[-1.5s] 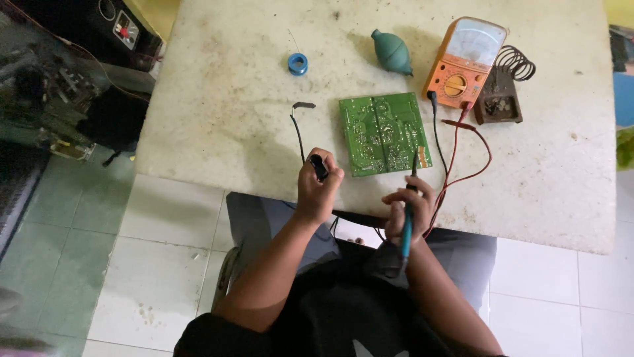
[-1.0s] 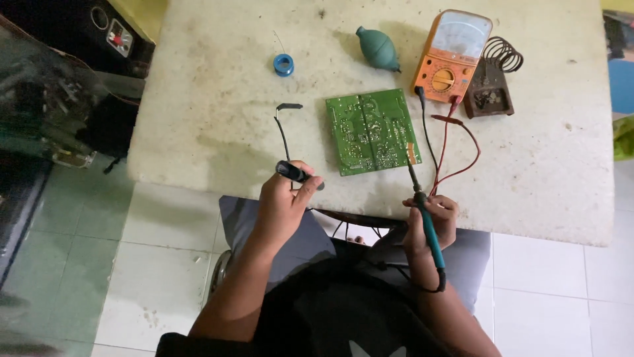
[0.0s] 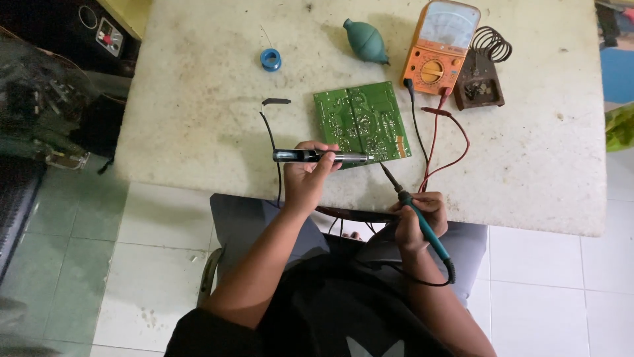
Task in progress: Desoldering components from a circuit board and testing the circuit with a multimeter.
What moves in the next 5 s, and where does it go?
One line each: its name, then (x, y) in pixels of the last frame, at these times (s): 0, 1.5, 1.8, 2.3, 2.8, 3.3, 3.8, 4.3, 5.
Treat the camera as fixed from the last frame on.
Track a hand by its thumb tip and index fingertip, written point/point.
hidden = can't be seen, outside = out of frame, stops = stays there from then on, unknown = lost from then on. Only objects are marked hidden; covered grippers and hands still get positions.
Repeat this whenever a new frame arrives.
teal soldering iron: (416, 213) (430, 208) (510, 176) (517, 83) (508, 55) (496, 52) (495, 59) stops
black desoldering pump: (322, 157) (298, 189) (298, 186) (300, 188) (302, 189) (303, 190) (303, 190) (281, 193) (323, 61)
left hand: (333, 155)/(326, 150) (313, 192)/(304, 186) (310, 191)/(304, 184) (312, 194)/(304, 187) (314, 194)/(306, 186) (315, 196)/(306, 189) (316, 195)/(307, 187) (293, 195)/(280, 188) (311, 44)/(315, 64)
right hand: (406, 205)/(413, 208) (419, 195)/(430, 201) (510, 176)/(515, 170) (513, 84)/(514, 82) (501, 47)/(509, 53) (480, 43)/(506, 42) (470, 77)/(519, 54) (519, 122)/(521, 121) (510, 125)/(512, 123)

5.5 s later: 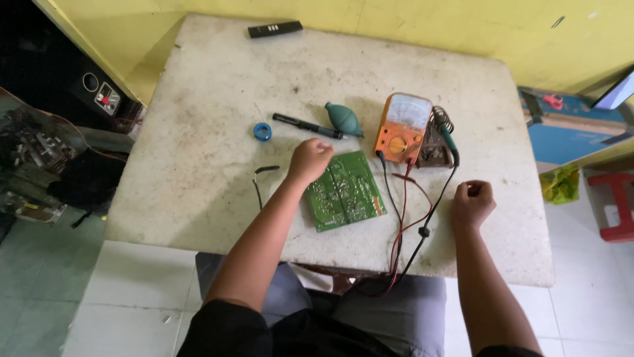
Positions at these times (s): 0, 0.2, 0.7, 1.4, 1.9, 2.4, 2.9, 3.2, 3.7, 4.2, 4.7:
black multimeter probe: (268, 169) (268, 169) (268, 169) (268, 169) (271, 168) (273, 170) (273, 170) (275, 171) (284, 173) (297, 195) (300, 193)
red multimeter probe: (404, 178) (404, 178) (404, 178) (404, 178) (404, 178) (404, 178) (404, 179) (402, 179) (358, 220) (355, 221) (349, 221)
left hand: (335, 147)/(330, 146) (333, 156)/(327, 156) (322, 168)/(320, 164) (298, 177)/(274, 170) (276, 167)/(276, 161) (280, 167)/(277, 164) (280, 167)/(280, 164) (281, 169)/(281, 166) (291, 174)/(291, 171) (311, 201)/(309, 195) (313, 196)/(310, 196)
right hand: (467, 187)/(469, 186) (467, 188)/(468, 187) (470, 188)/(469, 188) (473, 189)/(473, 187) (482, 193)/(482, 191) (393, 219)/(395, 204) (406, 176)/(414, 176) (417, 180)/(414, 180) (360, 227)/(365, 232) (355, 227)/(361, 231) (354, 227)/(360, 230)

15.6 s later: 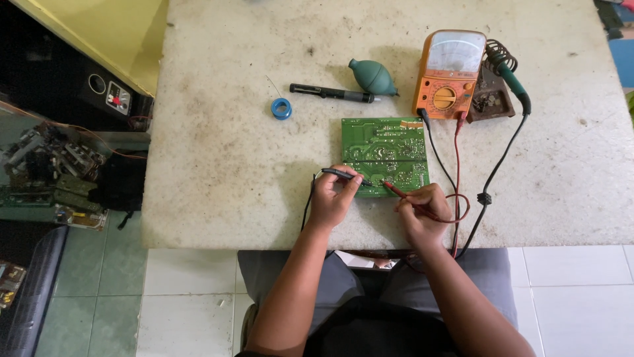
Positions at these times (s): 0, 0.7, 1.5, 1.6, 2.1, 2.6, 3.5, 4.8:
red multimeter probe: (401, 193) (402, 194) (413, 199) stops
right hand: (405, 199)/(411, 204) (406, 199)/(412, 202) (416, 202)/(422, 210) (419, 203)/(428, 213) stops

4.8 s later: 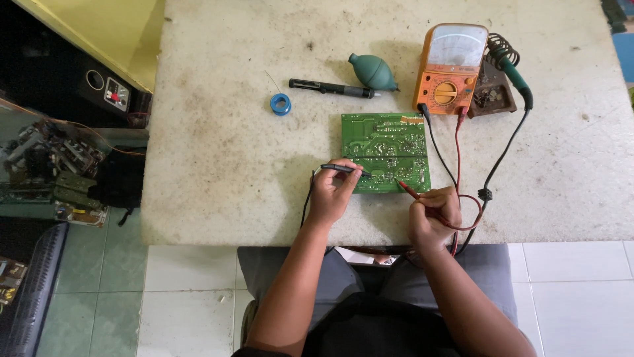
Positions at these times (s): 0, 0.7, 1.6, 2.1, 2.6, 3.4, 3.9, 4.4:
black multimeter probe: (346, 170) (346, 170) (346, 170) (347, 170) (346, 170) (346, 170) (333, 163) (329, 140)
left hand: (361, 171)/(358, 169) (361, 171)/(359, 169) (362, 172)/(359, 170) (362, 172)/(359, 170) (361, 171)/(359, 169) (361, 172)/(359, 170) (347, 163)/(344, 163) (340, 138)/(339, 138)

